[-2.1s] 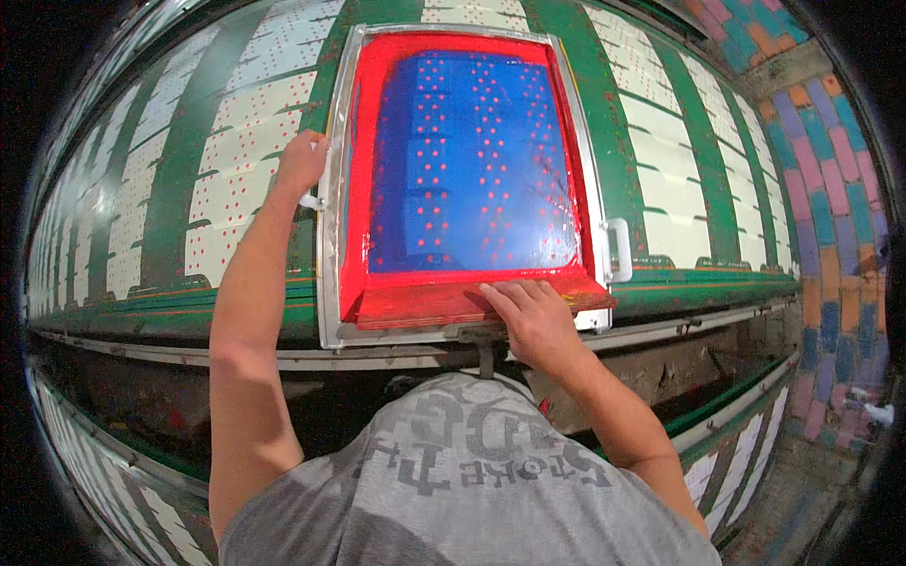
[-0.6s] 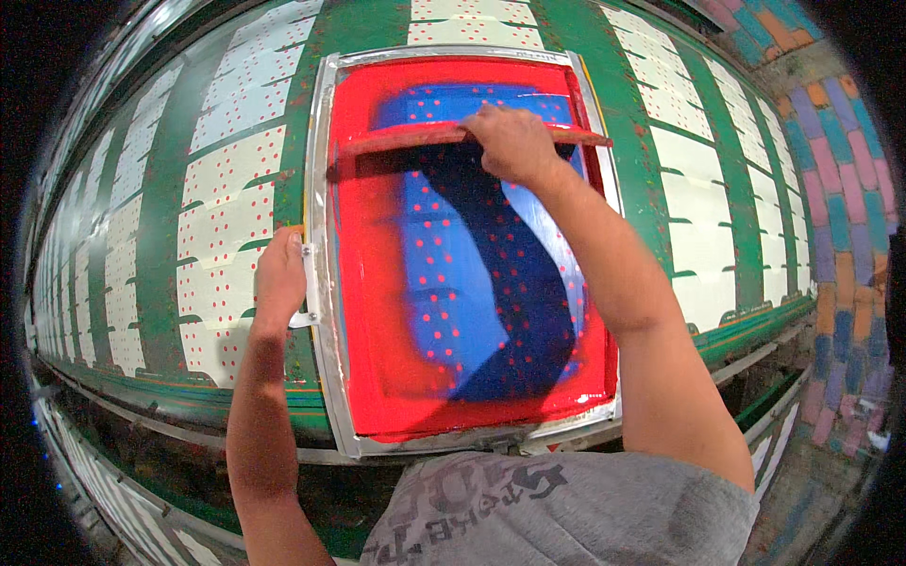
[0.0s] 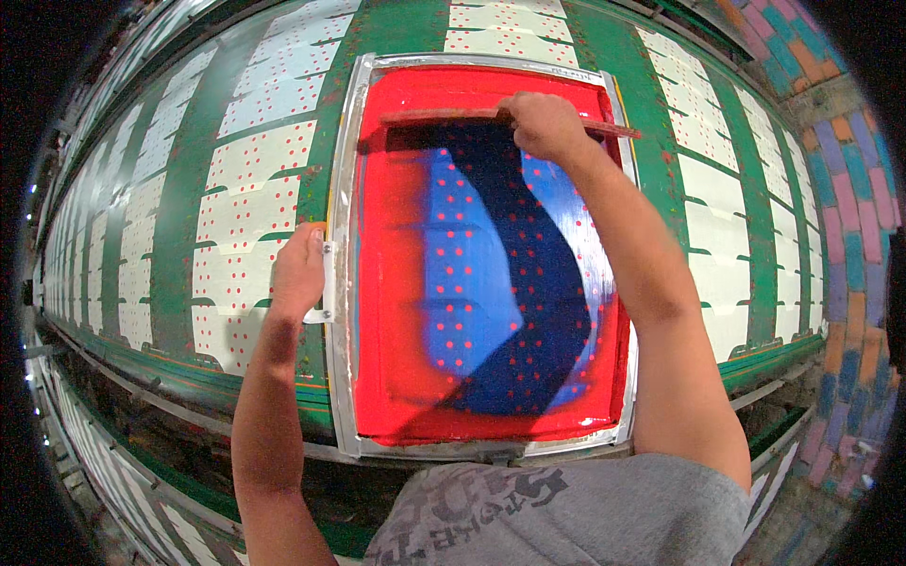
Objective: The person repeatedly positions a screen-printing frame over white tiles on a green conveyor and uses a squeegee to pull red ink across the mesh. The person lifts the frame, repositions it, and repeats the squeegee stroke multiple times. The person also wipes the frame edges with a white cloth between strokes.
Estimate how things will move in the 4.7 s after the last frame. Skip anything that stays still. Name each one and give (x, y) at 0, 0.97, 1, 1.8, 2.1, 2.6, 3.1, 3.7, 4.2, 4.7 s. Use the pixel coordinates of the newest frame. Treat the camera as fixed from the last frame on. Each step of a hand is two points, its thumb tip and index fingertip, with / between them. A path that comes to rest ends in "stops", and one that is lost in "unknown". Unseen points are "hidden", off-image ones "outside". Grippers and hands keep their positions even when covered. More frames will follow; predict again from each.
aluminium screen-printing frame with blue mesh: (488, 252) (492, 269) (490, 270) (500, 260) (490, 243) (509, 267) (524, 264) (672, 264) (718, 277) (726, 281)
red ink-stained wooden squeegee: (507, 123) (509, 213) (511, 226) (502, 435) (511, 440) (495, 423) (504, 428) (644, 400) (695, 396) (704, 393)
left hand: (314, 232)/(321, 229) (318, 227)/(318, 229) (319, 225)/(318, 228) (319, 204)/(315, 208) (304, 202)/(300, 206) (292, 213)/(293, 221) (297, 214)/(300, 222) (485, 179)/(474, 183) (600, 220)/(586, 218) (623, 230)/(604, 227)
right hand: (521, 126)/(507, 117) (531, 212)/(515, 200) (531, 229)/(516, 217) (514, 445)/(497, 420) (528, 465)/(508, 444) (631, 380)/(649, 343) (651, 390)/(662, 352) (735, 346)/(738, 326) (763, 345)/(765, 329) (764, 353)/(778, 336)

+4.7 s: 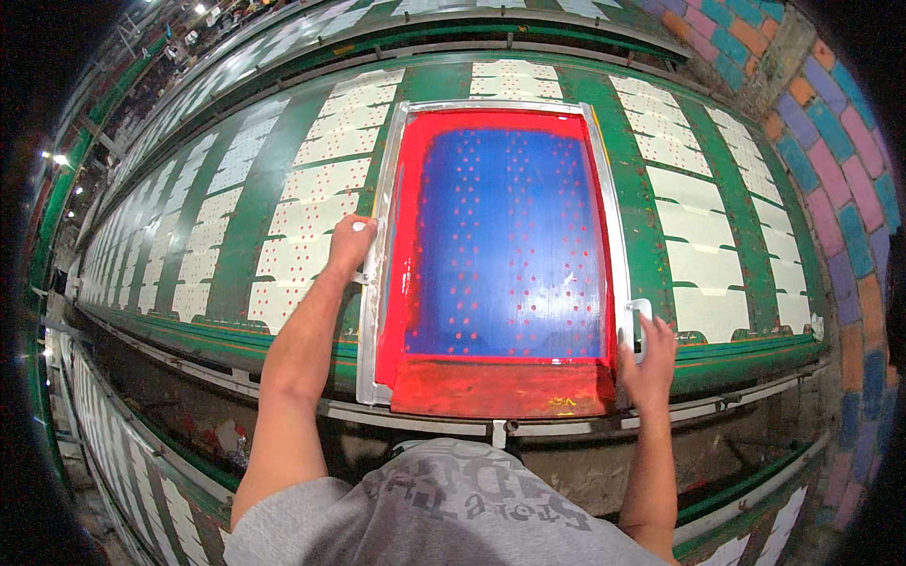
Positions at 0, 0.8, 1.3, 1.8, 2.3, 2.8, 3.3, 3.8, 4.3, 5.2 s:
aluminium screen-printing frame with blue mesh: (501, 248) (495, 252) (499, 264) (495, 257) (495, 252) (495, 252) (496, 254) (498, 265) (511, 270) (513, 259)
red ink-stained wooden squeegee: (504, 389) (505, 373) (499, 378) (505, 222) (504, 160) (504, 141) (505, 164) (508, 304) (507, 390) (503, 394)
left hand: (375, 223)/(370, 226) (373, 256)/(367, 248) (373, 264)/(369, 250) (365, 269)/(361, 257) (360, 269)/(359, 262) (360, 271)/(356, 265) (361, 267)/(360, 261) (368, 263)/(363, 252) (366, 256)/(358, 253) (349, 256)/(343, 264)
right hand: (629, 344)/(647, 315) (530, 389)/(517, 366) (525, 392)/(507, 366) (526, 228)/(511, 214) (519, 161)/(506, 149) (518, 139)/(510, 134) (522, 163)/(510, 155) (534, 305)/(513, 293) (525, 405)/(507, 379) (626, 344)/(636, 315)

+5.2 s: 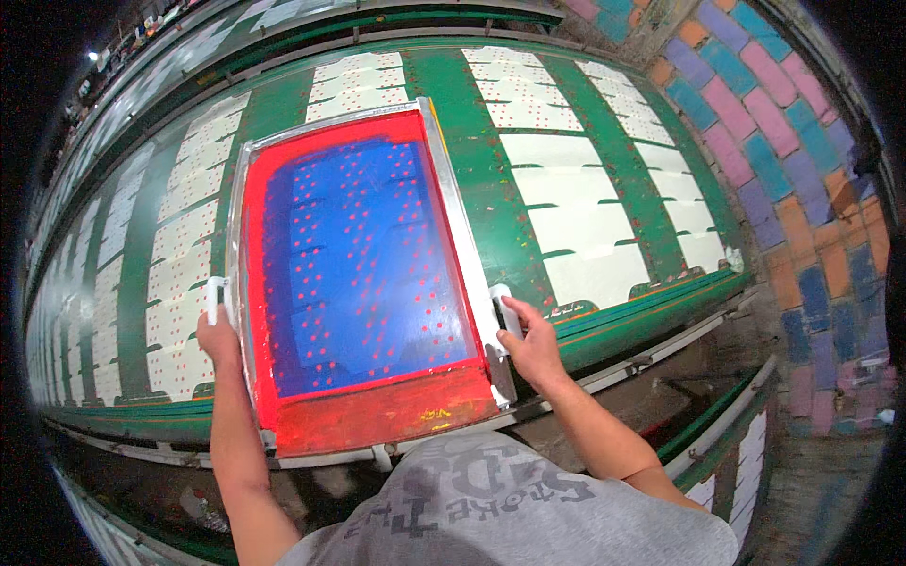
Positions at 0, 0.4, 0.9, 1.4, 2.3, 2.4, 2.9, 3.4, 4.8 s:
aluminium screen-printing frame with blue mesh: (361, 272) (361, 266) (482, 229) (564, 219) (559, 229) (562, 228) (571, 230) (573, 244) (556, 232)
red ink-stained wooden squeegee: (385, 412) (388, 415) (508, 367) (594, 346) (615, 341) (613, 342) (619, 323) (622, 330) (540, 129)
left hand: (218, 305)/(216, 313) (214, 303)/(218, 319) (289, 254)/(291, 267) (420, 246)/(414, 256) (445, 257)/(435, 265) (450, 256)/(438, 261) (457, 255)/(442, 245) (453, 256)/(440, 246) (449, 263)/(434, 261)
right hand: (500, 334)/(506, 299) (506, 326)/(506, 298) (609, 274)/(608, 256) (667, 270)/(664, 257) (645, 364)/(636, 349) (648, 357)/(636, 345) (645, 323)/(625, 311) (635, 331)/(622, 316) (555, 130)/(539, 124)

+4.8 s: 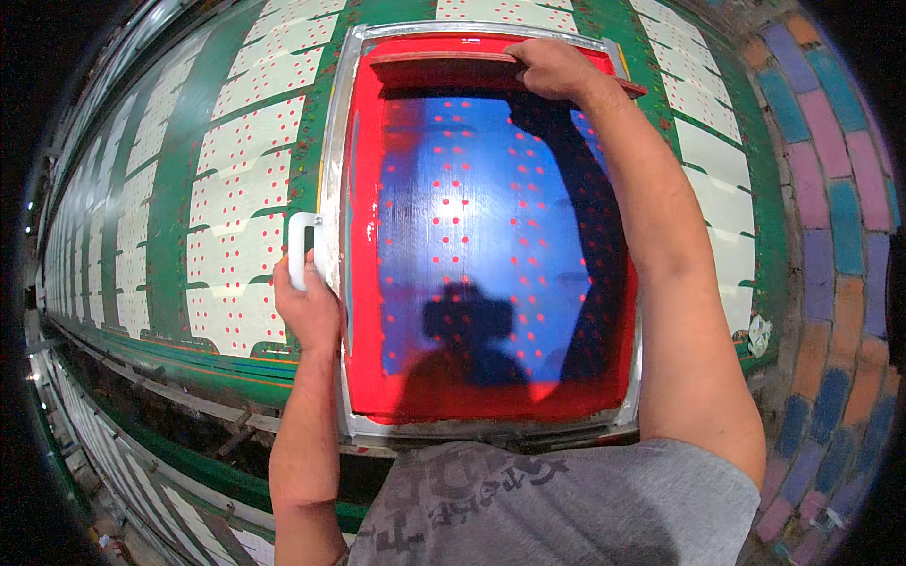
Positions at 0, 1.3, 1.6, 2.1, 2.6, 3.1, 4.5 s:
aluminium screen-printing frame with blue mesh: (488, 226) (506, 227) (476, 213) (517, 235) (538, 234) (684, 244) (679, 237)
red ink-stained wooden squeegee: (507, 68) (507, 416) (463, 362) (495, 397) (514, 401) (651, 382) (700, 380)
left hand: (308, 261)/(298, 252) (308, 238)/(296, 232) (292, 236)/(280, 234) (285, 235)/(276, 238) (280, 221)/(277, 222) (461, 200)/(452, 199) (577, 237)/(563, 235)
right hand: (529, 72)/(509, 61) (529, 435)/(506, 415) (616, 406)/(617, 388) (637, 355)/(647, 317) (676, 365)/(688, 327) (742, 335)/(753, 298) (716, 404)/(722, 388)

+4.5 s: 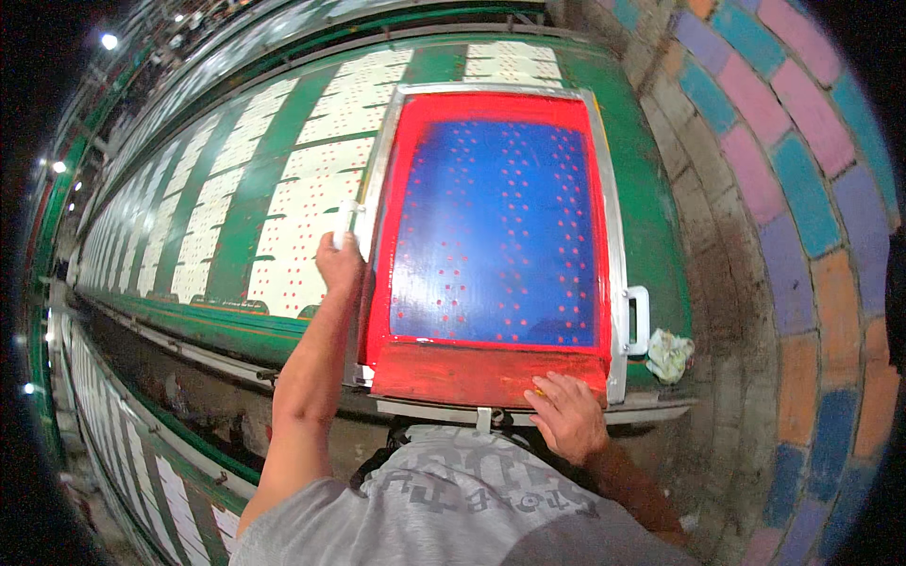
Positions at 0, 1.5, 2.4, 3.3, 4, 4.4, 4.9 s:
aluminium screen-printing frame with blue mesh: (493, 238) (492, 245) (489, 239) (491, 257) (505, 253) (492, 250) (504, 241)
red ink-stained wooden squeegee: (488, 376) (498, 277) (504, 115) (498, 283) (493, 383) (479, 388) (497, 381)
crumpled white cloth: (668, 355) (668, 355) (668, 355) (668, 355) (668, 355) (659, 350) (648, 338)
right hand: (536, 420)/(530, 393) (521, 286)/(501, 265) (523, 114)/(507, 109) (526, 281)/(504, 270) (518, 407)/(495, 367) (663, 364)/(660, 340) (639, 318)/(633, 315)

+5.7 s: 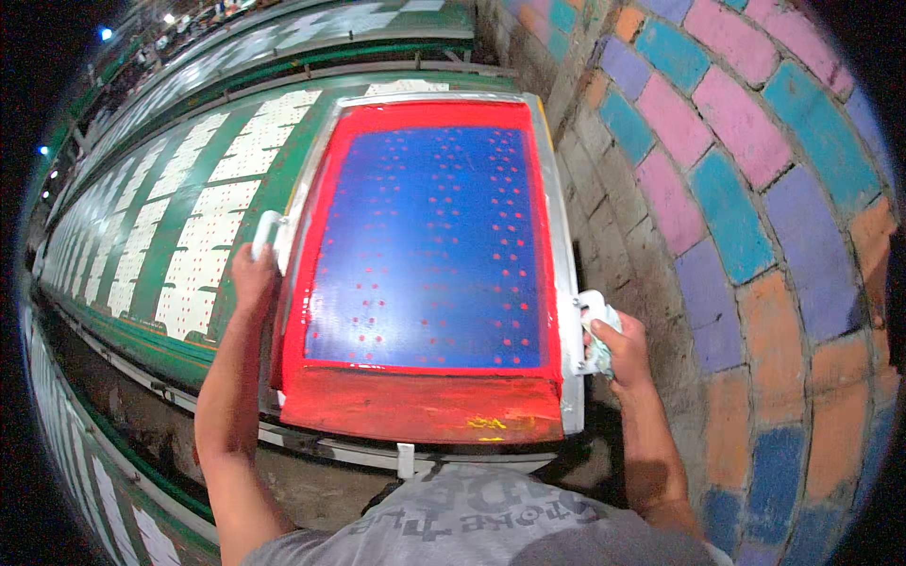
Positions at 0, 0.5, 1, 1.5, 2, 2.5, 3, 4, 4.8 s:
aluminium screen-printing frame with blue mesh: (428, 258) (568, 264) (573, 253) (515, 183) (491, 188) (480, 154) (436, 177) (449, 131) (447, 118)
red ink-stained wooden squeegee: (420, 405) (570, 402) (580, 383) (527, 366) (530, 367) (519, 309) (509, 329) (547, 254) (539, 202)
crumpled white cloth: (602, 342) (714, 334) (716, 314) (646, 292) (632, 288) (615, 241) (574, 131) (574, 159) hidden
left hand: (265, 243)/(259, 250) (394, 239)/(380, 236) (393, 231)/(379, 223) (256, 147)/(222, 174) (240, 165)/(202, 205) (260, 157)/(232, 197) (280, 157)/(265, 187) (243, 142)/(228, 183) (247, 170)/(247, 194)
right hand: (592, 323)/(585, 320) (706, 322)/(699, 318) (708, 305)/(699, 294) (636, 288)/(625, 278) (624, 299)/(613, 302) (617, 258)/(601, 259) (575, 118)/(554, 125) (561, 165)/(534, 163) (498, 62)/(478, 63)

